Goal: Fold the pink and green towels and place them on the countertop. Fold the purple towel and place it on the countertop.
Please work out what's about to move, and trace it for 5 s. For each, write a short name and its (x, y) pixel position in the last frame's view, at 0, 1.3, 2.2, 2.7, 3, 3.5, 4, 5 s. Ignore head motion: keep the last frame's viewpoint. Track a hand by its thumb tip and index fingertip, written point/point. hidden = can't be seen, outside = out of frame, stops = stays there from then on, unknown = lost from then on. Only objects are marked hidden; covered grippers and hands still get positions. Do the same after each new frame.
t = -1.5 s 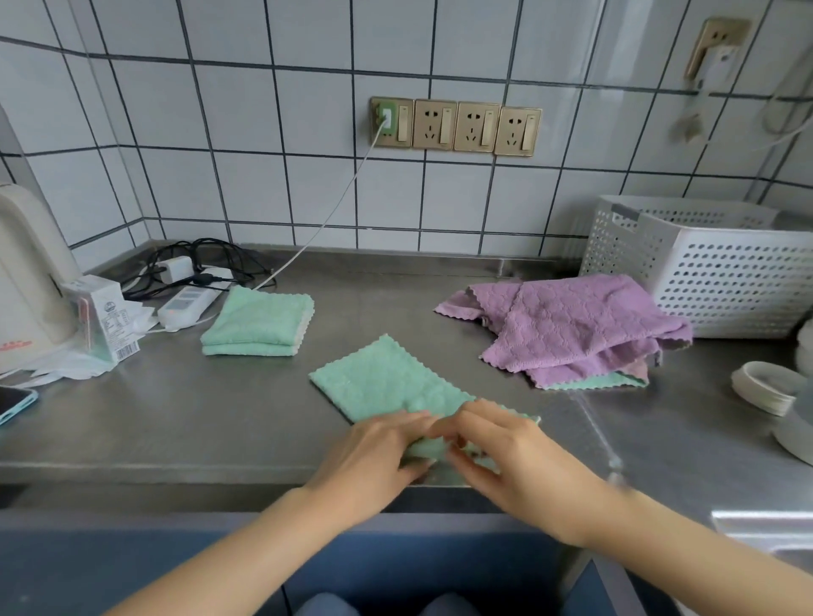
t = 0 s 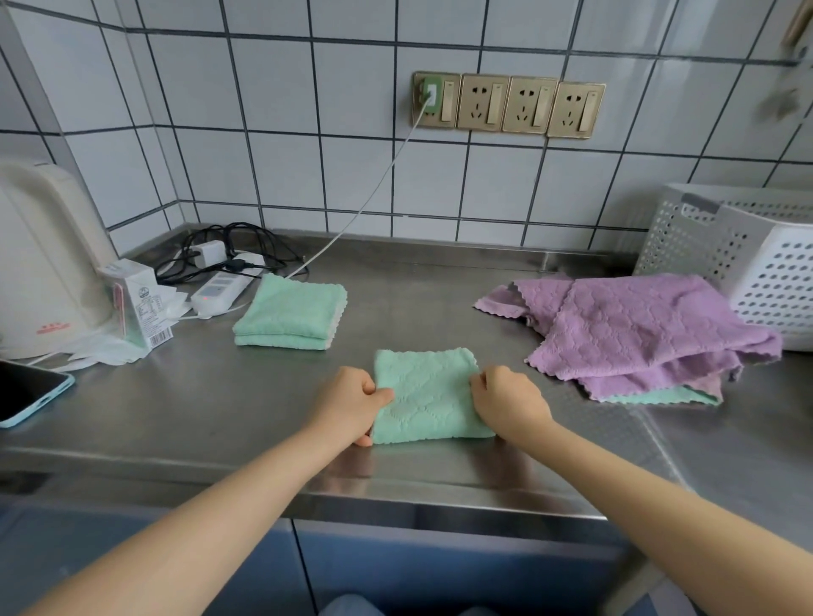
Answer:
green towel: (428, 395) (313, 260) (294, 304) (309, 302) (293, 301) stops
purple towel with grey back: (642, 324) (642, 324) (642, 324) (642, 324) (642, 324) (619, 329) (629, 334) (508, 328)
left hand: (390, 388)/(373, 403) (276, 259)/(260, 235) (275, 311)/(271, 294) (302, 289)/(308, 275) (435, 319)/(439, 310) (576, 368)/(554, 340) (595, 333)/(602, 314) (443, 156)/(455, 160)
right hand: (484, 377)/(489, 396) (353, 266)/(356, 275) (333, 304)/(323, 288) (385, 323)/(384, 303) (519, 348)/(498, 332) (672, 339)/(682, 313) (671, 325)/(660, 273) (591, 236)/(593, 213)

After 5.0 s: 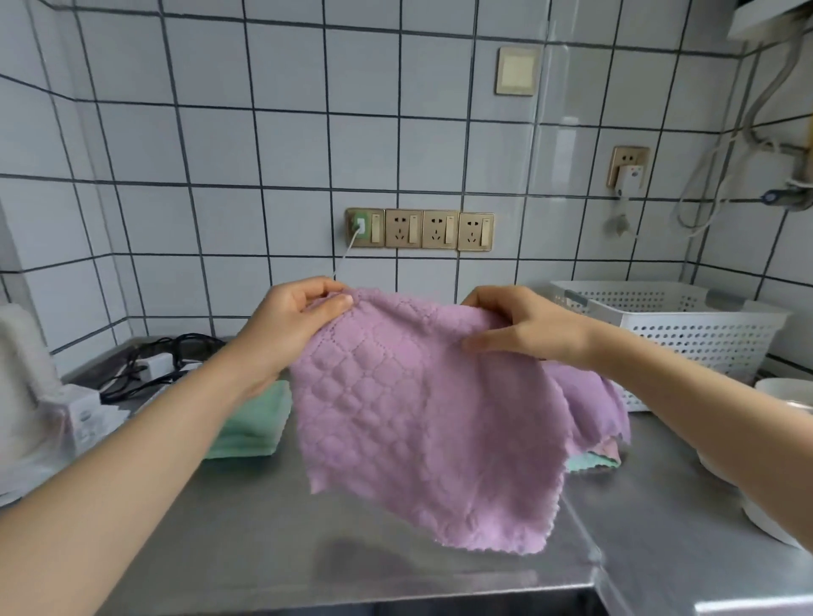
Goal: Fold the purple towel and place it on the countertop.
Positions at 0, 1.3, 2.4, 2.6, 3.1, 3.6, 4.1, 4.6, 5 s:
purple towel with grey back: (432, 417) (373, 468) (371, 489) (372, 492) (372, 487) (370, 483) (371, 485) (387, 501) (371, 522)
left hand: (351, 297)/(360, 299) (268, 526)/(296, 516) (274, 472)/(279, 468) (279, 474)/(251, 485) (280, 461)/(261, 471) (376, 545)/(380, 498) (293, 554)/(298, 503) (396, 572)/(420, 564) (328, 566)/(360, 541)
right hand: (462, 347)/(463, 329) (478, 510)/(455, 503) (462, 453)/(475, 468) (457, 461)/(466, 472) (457, 447)/(464, 466) (404, 533)/(389, 509) (473, 529)/(448, 516) (409, 568)/(395, 566) (427, 564)/(407, 510)

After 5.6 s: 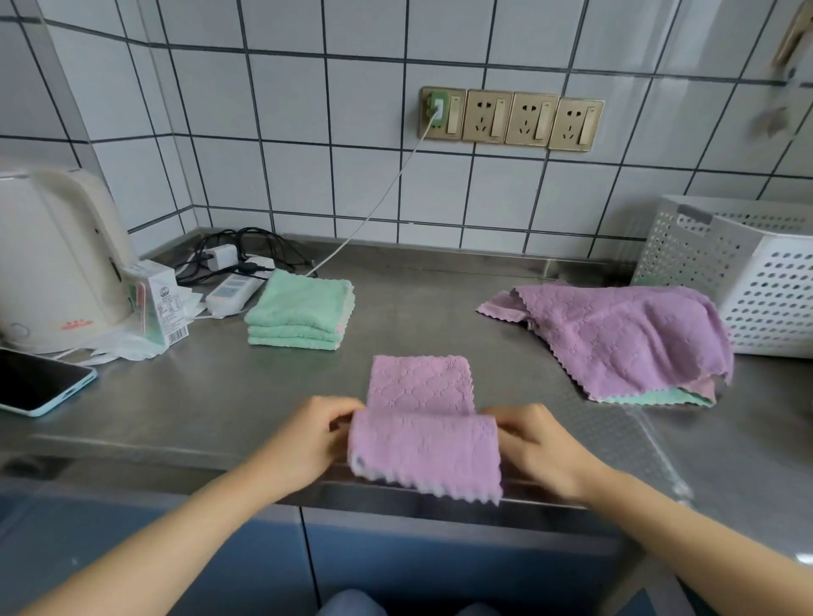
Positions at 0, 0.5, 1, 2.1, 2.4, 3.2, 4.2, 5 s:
purple towel with grey back: (424, 429) (418, 388) (418, 393) (383, 314) (299, 257) (300, 293) stops
purple towel with grey back: (633, 337) (633, 337) (633, 337) (633, 337) (633, 337) (633, 337) (626, 340) (607, 313)
left hand: (364, 429)/(375, 439) (375, 382)/(360, 397) (378, 390)/(366, 380) (350, 307)/(333, 271) (264, 258)/(269, 237) (276, 299)/(269, 283) (539, 353)/(539, 345) (602, 326)/(592, 338)
right hand: (482, 428)/(487, 454) (458, 365)/(472, 387) (473, 374)/(475, 376) (417, 327)/(425, 292) (342, 268)/(323, 243) (317, 297)/(332, 287) (602, 394)/(599, 389) (705, 295)/(693, 299)

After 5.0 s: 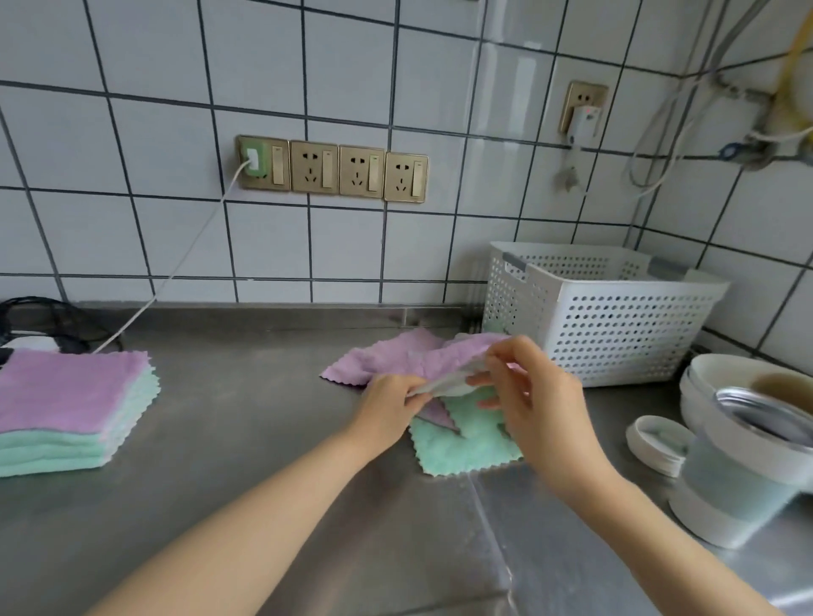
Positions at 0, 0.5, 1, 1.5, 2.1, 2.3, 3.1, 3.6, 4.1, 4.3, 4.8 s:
purple towel with grey back: (451, 365) (440, 359) (305, 493) (290, 508) (265, 494) (269, 481) (276, 469) (273, 521) (288, 490) (290, 485) (294, 483)
left hand: (430, 389)/(423, 403) (310, 330)/(300, 325) (137, 380)/(122, 400) (169, 416)/(161, 375) outside/(207, 590) outside/(191, 575) outside/(130, 572) outside (127, 480)/(98, 501) (133, 467)/(106, 483) (182, 528)/(204, 481)
right hand: (492, 360)/(481, 366) (597, 260)/(580, 271) (420, 345)/(416, 364) (355, 416)/(367, 373) (321, 614)/(319, 592) (369, 586)/(310, 558) (371, 519)/(387, 548) (374, 524)/(399, 550) (367, 448)/(377, 465) (365, 440)/(379, 461) (337, 486)/(329, 486)

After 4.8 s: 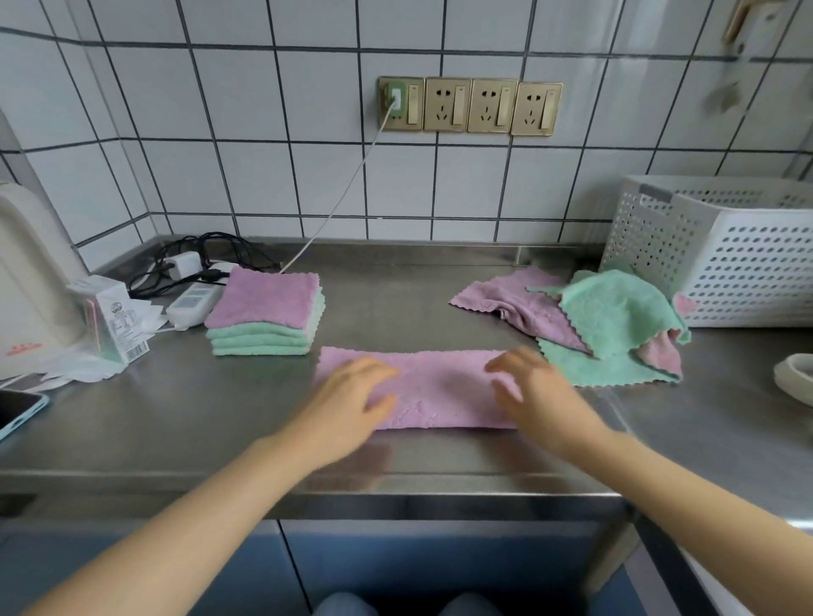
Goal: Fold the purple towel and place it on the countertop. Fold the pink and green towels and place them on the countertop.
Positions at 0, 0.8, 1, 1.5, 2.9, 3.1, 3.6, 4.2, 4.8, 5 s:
purple towel with grey back: (432, 389) (411, 399) (459, 417) (445, 437) (433, 389) (433, 379) (288, 263) (271, 290) (274, 291) (259, 289)
left hand: (391, 393)/(397, 364) (458, 473)/(458, 417) (453, 464)/(480, 462) (403, 453)/(449, 445) (400, 380)/(368, 352) (401, 375)/(370, 340) (234, 253)/(225, 219) (224, 288)/(240, 277) (226, 275)/(227, 256) (290, 277)/(299, 266)
right hand: (500, 379)/(489, 380) (498, 449)/(486, 448) (481, 464)/(459, 457) (499, 459)/(467, 440) (478, 376)/(488, 367) (472, 373)/(489, 384) (318, 263)/(322, 264) (306, 281)/(289, 264) (357, 299)/(365, 287) (421, 315)/(414, 302)

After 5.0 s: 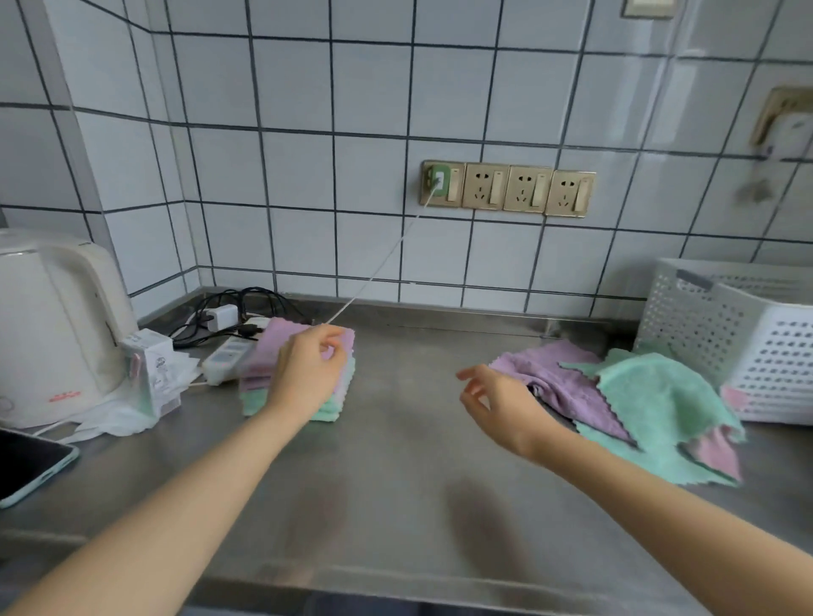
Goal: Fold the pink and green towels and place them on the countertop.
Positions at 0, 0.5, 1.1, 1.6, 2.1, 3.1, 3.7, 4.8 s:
pink and green towel: (663, 400) (663, 400) (657, 369) (694, 320) (655, 285) (447, 509) (443, 515) (451, 515)
left hand: (337, 346)/(346, 335) (573, 429)/(574, 416) (639, 373)/(640, 381) (607, 288)/(629, 284) (544, 184)/(556, 168) (367, 395)/(364, 410) outside/(436, 532) (305, 573)/(342, 571)
right hand: (466, 395)/(458, 379) (649, 452)/(665, 440) (707, 375)/(701, 377) outside outside (564, 407)/(557, 414) (538, 598)/(513, 548) outside/(604, 615)

